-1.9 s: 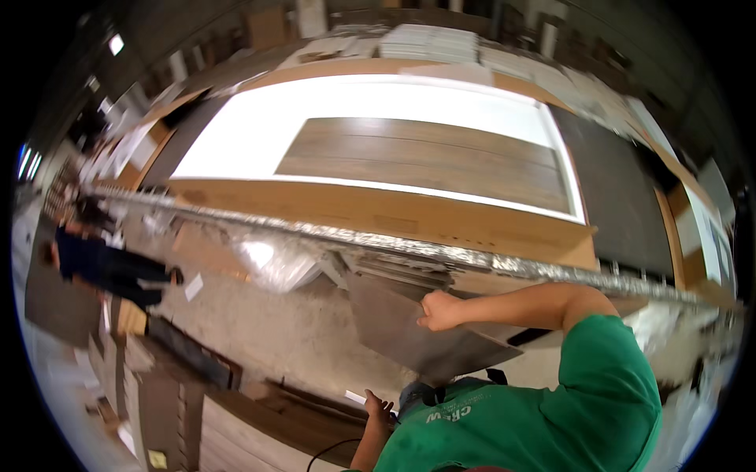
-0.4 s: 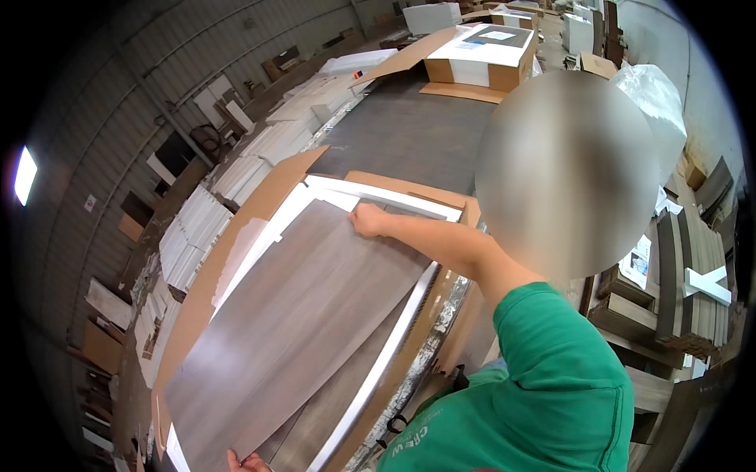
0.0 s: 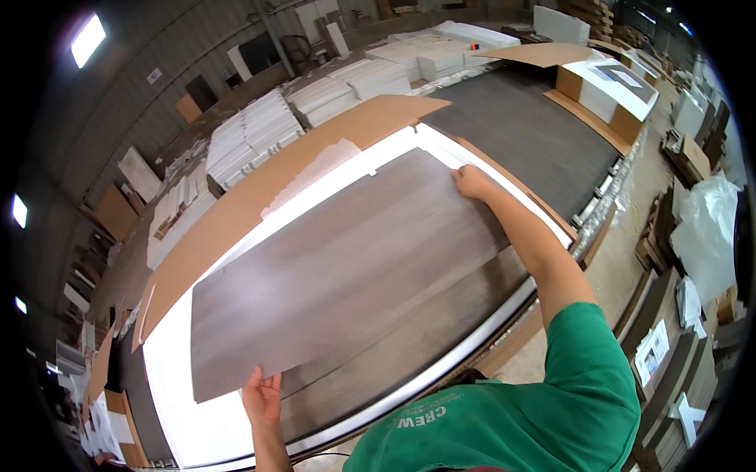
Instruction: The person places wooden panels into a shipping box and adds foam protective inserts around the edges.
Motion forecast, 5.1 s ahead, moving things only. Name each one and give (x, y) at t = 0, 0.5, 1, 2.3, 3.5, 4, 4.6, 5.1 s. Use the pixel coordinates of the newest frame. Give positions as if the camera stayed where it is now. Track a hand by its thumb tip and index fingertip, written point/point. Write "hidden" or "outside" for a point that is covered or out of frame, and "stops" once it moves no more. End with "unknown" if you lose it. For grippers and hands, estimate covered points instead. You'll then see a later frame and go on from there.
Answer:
wide gray-brown wooden panel: (337, 262) (341, 271) (332, 279) (444, 202) stops
left hand: (252, 370)/(252, 361) (312, 384)/(319, 391) (236, 348)/(234, 358) (303, 322)/(295, 308) (592, 348)/(593, 339) (601, 321)/(596, 318) (621, 338)/(615, 340) (624, 331)/(619, 333)
right hand: (452, 174)/(461, 179) (449, 163)/(456, 157) (485, 233)/(475, 199) (518, 256)/(523, 231) (628, 386)/(627, 390) (644, 353)/(647, 359) (633, 352)/(636, 358) (635, 359)/(637, 359)

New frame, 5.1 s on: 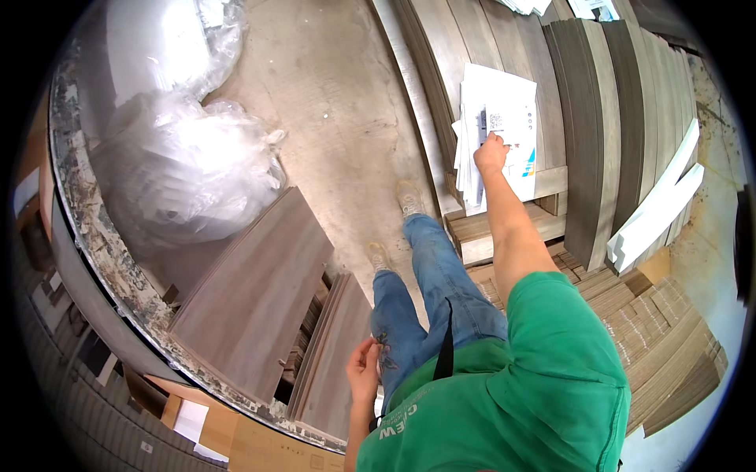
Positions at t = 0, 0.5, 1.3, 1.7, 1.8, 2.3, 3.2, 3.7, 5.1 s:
printed instruction booklet: (502, 133) (426, 202) (240, 446) (243, 447) (243, 447) (243, 447) (243, 447) (243, 447) hidden
left hand: (374, 346)/(372, 340) (388, 258)/(414, 238) outside (292, 467)/(291, 468) (301, 449)/(297, 450) (352, 370)/(342, 357) (359, 324)/(349, 317) (324, 331)/(322, 325) (183, 172)/(180, 174)
right hand: (483, 149)/(490, 139) (445, 263)/(430, 245) (329, 396)/(308, 401) (347, 360)/(330, 361) (354, 352)/(337, 351) (488, 271)/(492, 260) (463, 214)/(460, 205) (482, 262)/(481, 256) (356, 133)/(354, 120)

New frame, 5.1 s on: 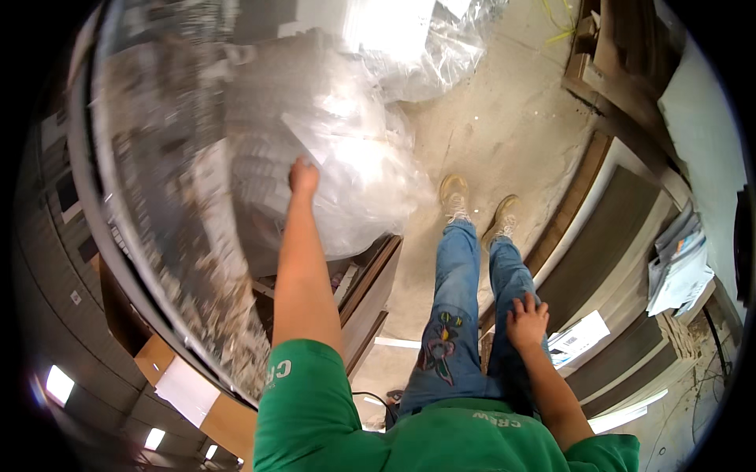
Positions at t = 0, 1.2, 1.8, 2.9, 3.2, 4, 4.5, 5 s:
short white foam strip: hidden hidden hidden (673, 384) (687, 409) hidden hidden hidden
left hand: (311, 164)/(302, 156) (285, 136)/(269, 136) (367, 161)/(339, 138) (518, 465)/(547, 437) (560, 465)/(585, 435) (617, 463)/(641, 436) outside unknown
right hand: (512, 315)/(517, 300) (505, 308)/(508, 301) (492, 306)/(492, 296) (560, 409)/(554, 412) (563, 406)/(557, 407) (586, 455)/(607, 434) unknown

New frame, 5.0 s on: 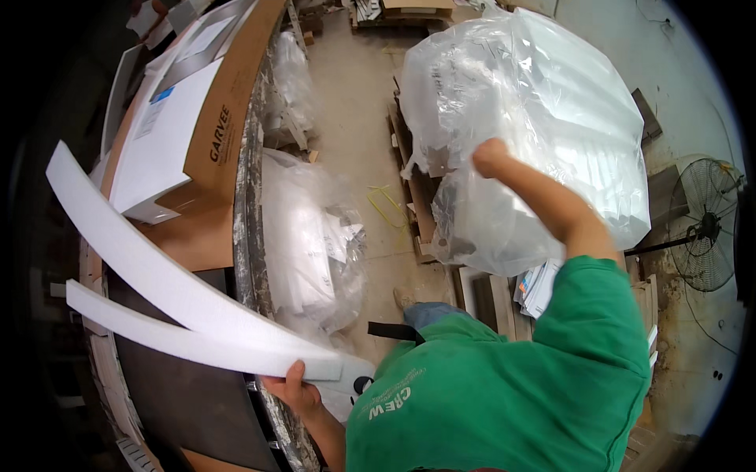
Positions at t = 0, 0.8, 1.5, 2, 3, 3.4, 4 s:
short white foam strip: (195, 346) (194, 326) (207, 348) (241, 296) (411, 200) (428, 196) (413, 205)
long white foam strip: (171, 289) (163, 264) (177, 316) (231, 249) (418, 178) (431, 175) (420, 179)
large clear plastic bag of foam sheets: (526, 142) (528, 140) (517, 138) (529, 130) (513, 139) (518, 124) (522, 140)
left hand: (297, 366)/(262, 344) (304, 356)/(273, 332) (310, 367)/(280, 346) (351, 329)/(332, 304) (445, 243)/(441, 243) (465, 245)/(457, 244) (463, 237)/(466, 227)
right hand: (485, 166)/(486, 167) (488, 187)/(504, 171) (482, 182)/(497, 172) (502, 152)/(513, 147) (499, 163)/(516, 148) (545, 120)/(557, 104) (511, 150)/(529, 132)

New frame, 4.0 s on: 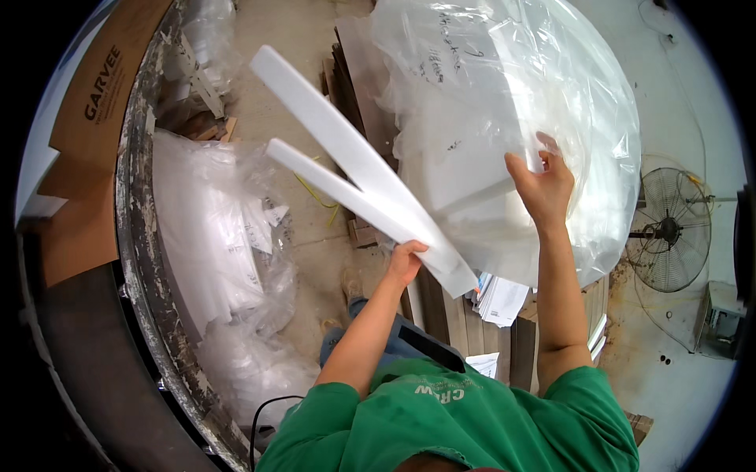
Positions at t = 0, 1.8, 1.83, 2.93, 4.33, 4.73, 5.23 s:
short white foam strip: (354, 201) (430, 257) (432, 257) (485, 256) (178, 380) outside hidden
long white foam strip: (366, 169) (572, 202) (574, 209) (575, 254) (133, 325) outside outside
large white foam sheet: (478, 147) (442, 154) (442, 154) (475, 153) (582, 342) (186, 409) hidden
large clear plastic bag of foam sheets: (514, 136) (518, 117) (519, 114) (480, 86) stops
left hand: (421, 246)/(423, 230) (427, 255)/(431, 240) (427, 256)/(430, 239) (409, 261)/(411, 251) (305, 416)/(287, 380) outside/(268, 470) unknown
right hand: (514, 160)/(540, 138) (472, 194)/(489, 179) (471, 193)/(490, 177) (536, 145)/(555, 136) unknown

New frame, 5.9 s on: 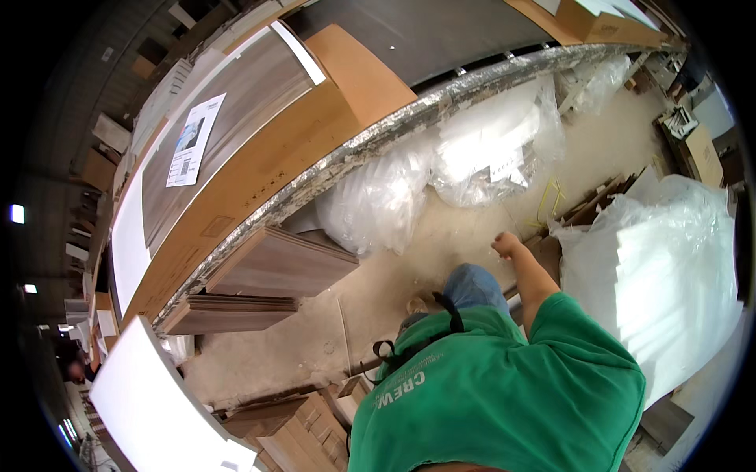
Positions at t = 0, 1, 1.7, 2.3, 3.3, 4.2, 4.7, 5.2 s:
large white foam sheet: (154, 413) (268, 450) (241, 342) hidden outside outside (155, 456) (148, 462)
narrow rectangular white foam sheet: hidden hidden (482, 156) (579, 190) (156, 151) (113, 338) (108, 334) (85, 328)
left hand: outside outside (246, 359)/(246, 356) (231, 350)/(232, 344) outside outside outside outside
right hand: (491, 244)/(493, 244) (456, 138)/(455, 140) (514, 197)/(508, 200) (597, 269)/(592, 274) (223, 191)/(219, 179) (148, 335)/(146, 329) (124, 333)/(125, 329) (102, 324)/(104, 319)

